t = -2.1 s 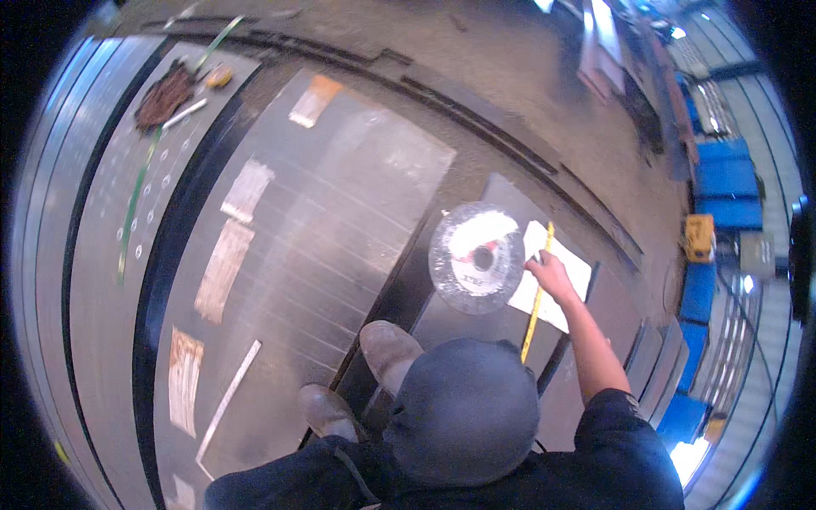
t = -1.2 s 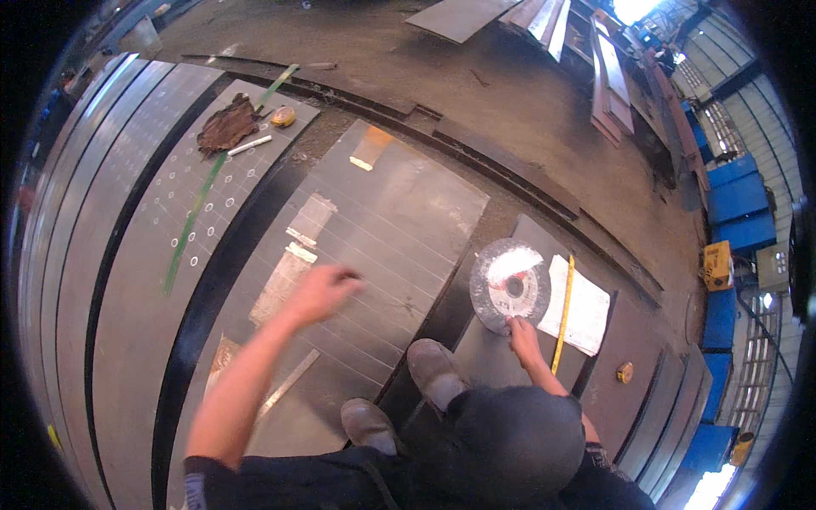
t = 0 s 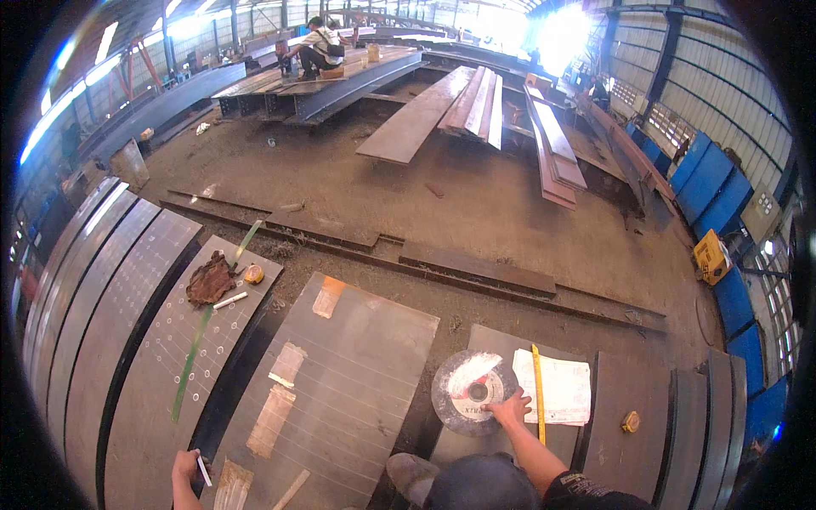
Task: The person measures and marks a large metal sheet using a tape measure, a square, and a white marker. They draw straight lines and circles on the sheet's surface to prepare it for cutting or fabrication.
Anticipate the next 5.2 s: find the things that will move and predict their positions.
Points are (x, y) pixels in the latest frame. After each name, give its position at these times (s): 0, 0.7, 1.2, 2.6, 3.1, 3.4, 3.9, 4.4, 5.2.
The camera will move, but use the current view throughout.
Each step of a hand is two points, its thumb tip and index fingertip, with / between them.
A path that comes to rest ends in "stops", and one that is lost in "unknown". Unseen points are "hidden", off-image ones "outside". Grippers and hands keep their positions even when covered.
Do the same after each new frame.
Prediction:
round abrasive cutting disc: (476, 393) (466, 391) (537, 292) (615, 471) (586, 472) (588, 472) hidden hidden hidden
yellow measuring tape strip: (541, 408) (541, 408) (541, 408) (541, 408) (541, 408) (536, 453) (508, 392) (408, 307) (292, 261)
white chalk marker stick: (204, 472) (201, 479) (207, 483) (247, 425) (234, 440) (246, 436) (362, 368) (337, 390) (348, 302)
left hand: (196, 449)/(203, 460) (196, 459)/(201, 469) (201, 463)/(207, 475) (250, 405)/(247, 419) (241, 416)/(237, 426) (251, 409)/(251, 423) (362, 379)/(367, 381) (346, 370)/(341, 371) (296, 340)/(298, 335)
right hand: (484, 408)/(522, 392) (496, 397)/(497, 397) (545, 312)/(552, 313) (619, 487)/(617, 487) (543, 477)/(550, 482) (531, 477)/(541, 476) (534, 381)/(532, 372) (396, 324)/(390, 308) (352, 316)/(343, 311)

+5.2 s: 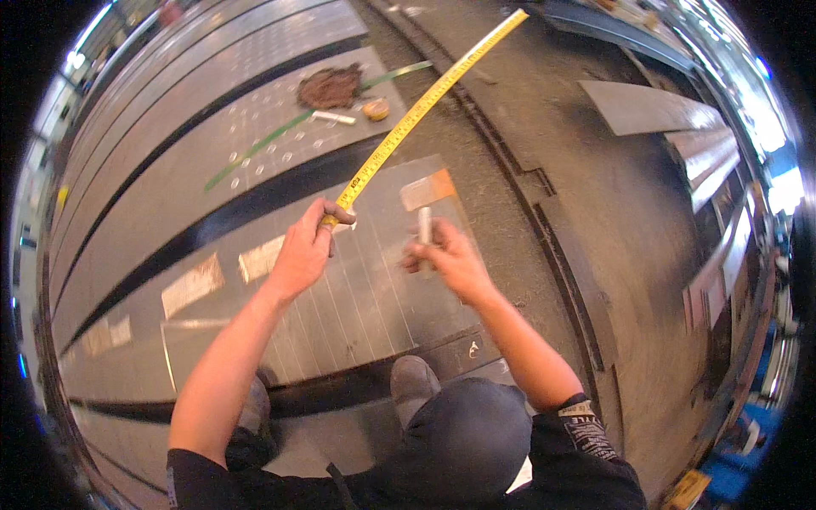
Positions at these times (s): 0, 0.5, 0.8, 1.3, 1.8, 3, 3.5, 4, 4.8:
yellow measuring tape strip: (395, 138) (397, 266) (401, 256) (395, 252) (399, 252) (402, 248) (412, 241) stops
white chalk marker stick: (425, 229) (455, 240) (454, 234) (460, 227) (471, 222) (466, 222) (431, 261) (426, 258) (438, 278)
left hand: (331, 226)/(340, 221) (351, 283)/(354, 272) (357, 275)/(357, 271) (334, 280)/(329, 272) (333, 281)/(327, 274) stops
right hand: (413, 249)/(413, 232) (456, 248)/(455, 235) (460, 239)/(456, 231) (462, 232)/(462, 224) (471, 229)/(471, 217) (463, 227)/(468, 214) (431, 261)/(438, 263) (428, 263)/(436, 263) (442, 280)/(449, 275)

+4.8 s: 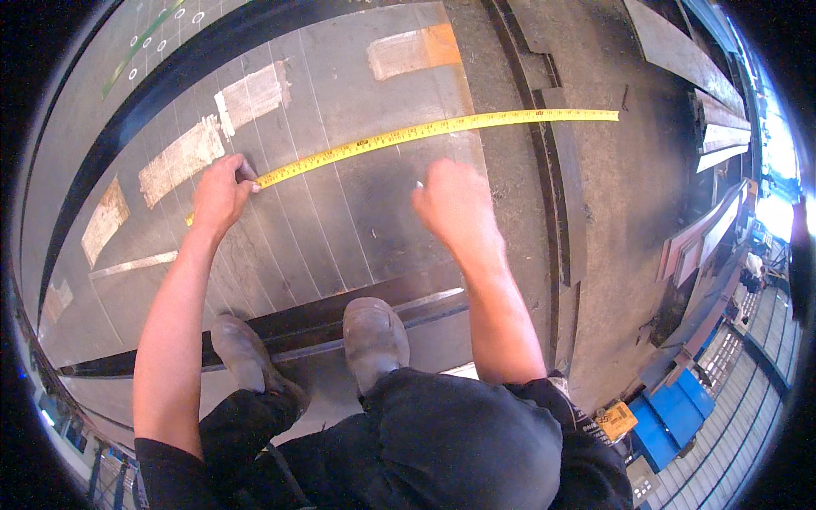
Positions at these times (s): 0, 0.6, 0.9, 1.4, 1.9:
white chalk marker stick: (420, 186) (441, 182) (435, 170) (452, 143) (450, 144)
right hand: (426, 192)/(437, 184) (444, 190)/(452, 184) (441, 181)/(448, 176) (458, 153)/(465, 151) (455, 156)/(463, 154)

